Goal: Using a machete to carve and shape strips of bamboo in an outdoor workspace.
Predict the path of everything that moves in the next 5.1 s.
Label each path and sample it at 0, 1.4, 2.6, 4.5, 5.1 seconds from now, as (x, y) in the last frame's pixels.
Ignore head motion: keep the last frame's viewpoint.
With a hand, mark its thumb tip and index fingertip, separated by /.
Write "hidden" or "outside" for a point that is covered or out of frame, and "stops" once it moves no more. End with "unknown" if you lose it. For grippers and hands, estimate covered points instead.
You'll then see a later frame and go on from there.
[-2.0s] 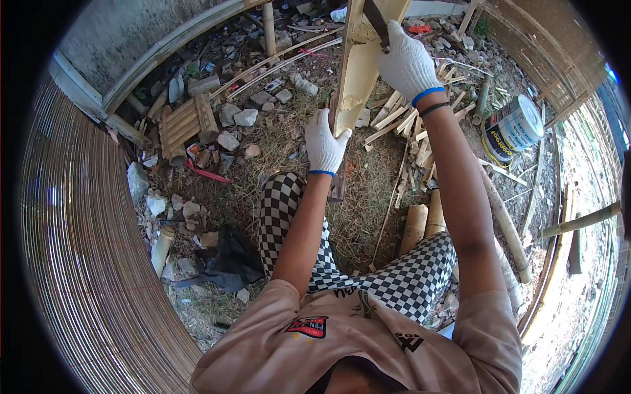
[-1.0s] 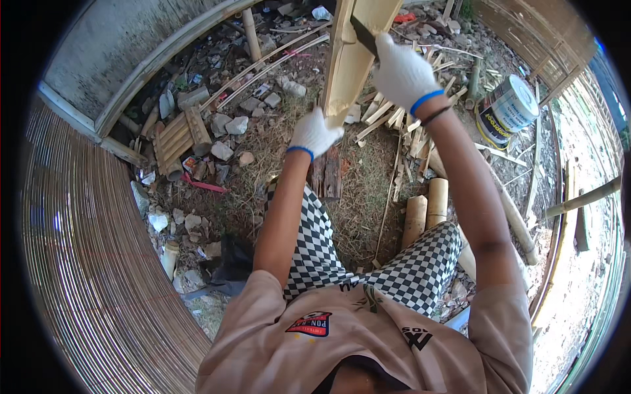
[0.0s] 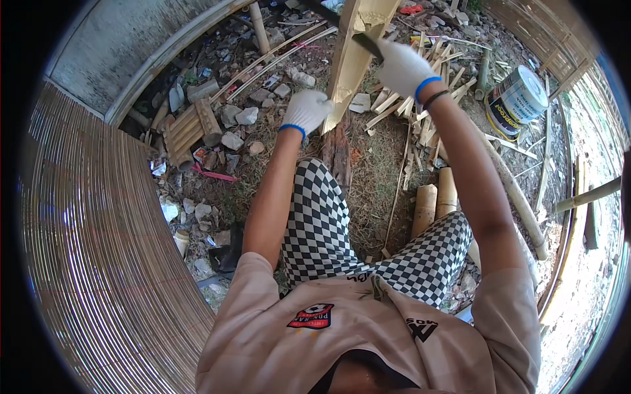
machete with dark blade: (359, 37) (336, 36) (340, 53) (328, 77) (339, 105)
long split bamboo piece: (355, 51) (342, 32) (359, 53) (322, 70) (331, 75)
left hand: (336, 88)/(327, 88) (302, 37)/(297, 28) (303, 14)/(288, 28) (277, 47)/(268, 57) (298, 76)/(291, 87)
right hand: (381, 67)/(380, 57) (356, 48)/(370, 50) (376, 40)/(386, 53) (362, 86)/(367, 83) (370, 115)/(374, 116)

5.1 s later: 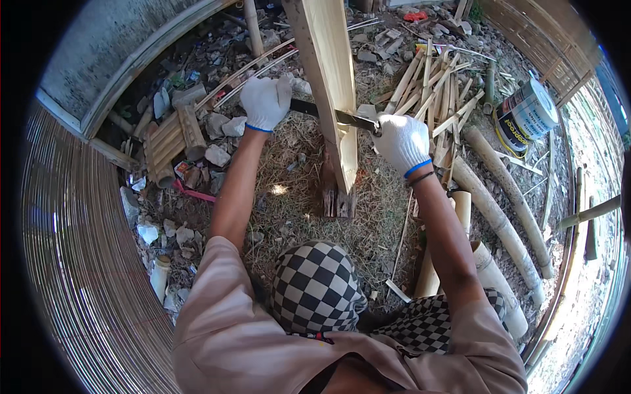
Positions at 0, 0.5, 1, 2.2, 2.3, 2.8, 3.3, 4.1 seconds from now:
machete with dark blade: (337, 116) (358, 163) (344, 177) (369, 190) stops
long split bamboo piece: (328, 79) (338, 93) (270, 144) (285, 118) (301, 105) (343, 48) (326, 9) (312, 25)
long split bamboo piece: hidden hidden hidden hidden hidden hidden outside (351, 7)
left hand: (287, 79)/(278, 93) (323, 128)/(318, 128) (249, 143)/(253, 142) (288, 122)/(286, 117) (302, 113)/(301, 107) outside outside unknown
right hand: (376, 129)/(380, 130) (382, 177)/(385, 174) (372, 182)/(374, 183) (384, 159)/(396, 156) (381, 111)/(377, 102) (353, 33)/(348, 16) (334, 66)/(338, 51) (342, 68)/(338, 52)

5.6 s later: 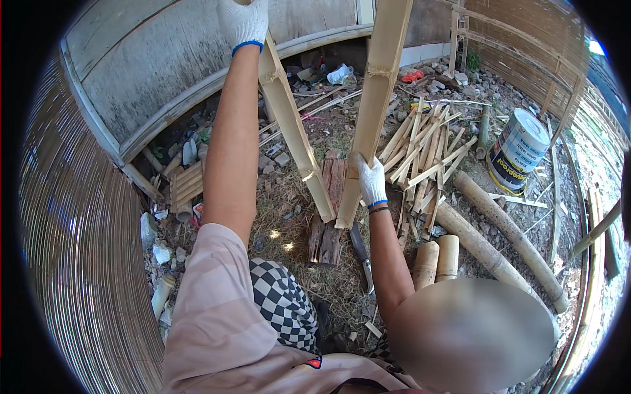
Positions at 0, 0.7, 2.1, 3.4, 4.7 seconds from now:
machete with dark blade: (360, 248) (360, 248) (360, 236) outside outside
long split bamboo piece: (284, 108) (285, 126) (288, 73) (306, 49) (312, 47)
long split bamboo piece: (375, 103) (393, 203) (455, 195) stops
left hand: outside (248, 22)/(258, 25) (292, 52)/(298, 50) (315, 63)/(317, 67) (319, 62)/(319, 66)
right hand: (357, 155)/(355, 151) (445, 193)/(441, 190) (369, 256)/(375, 252) outside outside

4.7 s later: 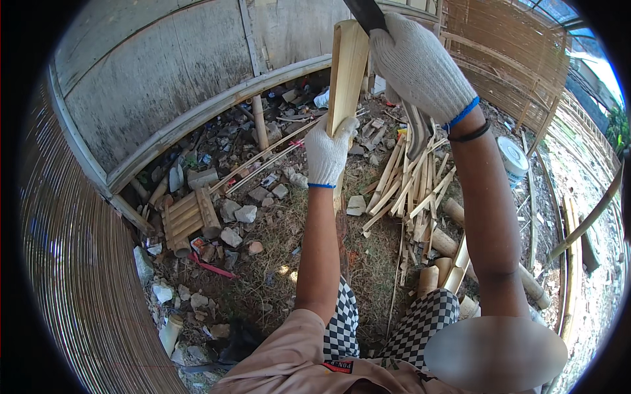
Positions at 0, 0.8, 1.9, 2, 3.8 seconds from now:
machete with dark blade: (371, 18) (345, 14) (347, 5) (467, 56) (494, 57)
long split bamboo piece: (344, 98) (324, 133) (327, 123) (339, 107) (360, 109)
left hand: (352, 117)/(348, 118) (342, 168)/(338, 162) (341, 162)/(334, 159) (349, 144)/(342, 141) (347, 166)/(336, 158)
right hand: (369, 42)/(371, 39) (346, 62)/(363, 53) (356, 33)/(372, 18) outside (440, 5)/(429, 18)

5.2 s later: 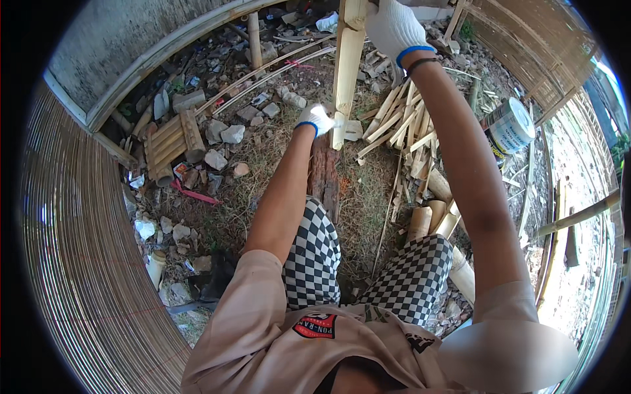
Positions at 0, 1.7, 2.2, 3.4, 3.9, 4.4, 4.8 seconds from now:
machete with dark blade: (380, 12) (368, 42) (486, 124) (542, 117) (345, 90) (370, 93) (368, 85)
long split bamboo piece: (346, 64) (342, 83) (383, 14) outside (343, 67) (367, 80) (372, 81)
left hand: (343, 125)/(326, 112) (332, 143)/(319, 127) (371, 55)/(364, 46) (364, 5)/(352, 5) (303, 83)/(303, 40) (324, 83)/(314, 65) (328, 78)/(327, 58)
right hand: (372, 7)/(385, 9) (366, 54)/(374, 52) outside/(479, 7) (458, 26)/(477, 22) (365, 114)/(372, 109) (393, 112)/(405, 115) (385, 108)/(404, 112)

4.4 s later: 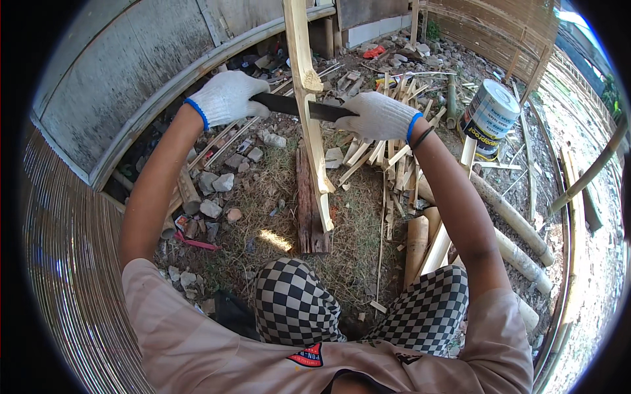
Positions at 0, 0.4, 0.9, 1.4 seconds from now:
machete with dark blade: (314, 110) (311, 103) (310, 93) (315, 93)
long split bamboo piece: (308, 98) (314, 99) (317, 109) (318, 110)
left hand: (267, 112)/(256, 97) (271, 107)/(268, 88) (280, 97)/(279, 76) (282, 94)/(278, 78)
right hand: (341, 123)/(354, 123) (332, 121)/(354, 121) (336, 105)/(349, 102) (334, 103)/(347, 97)

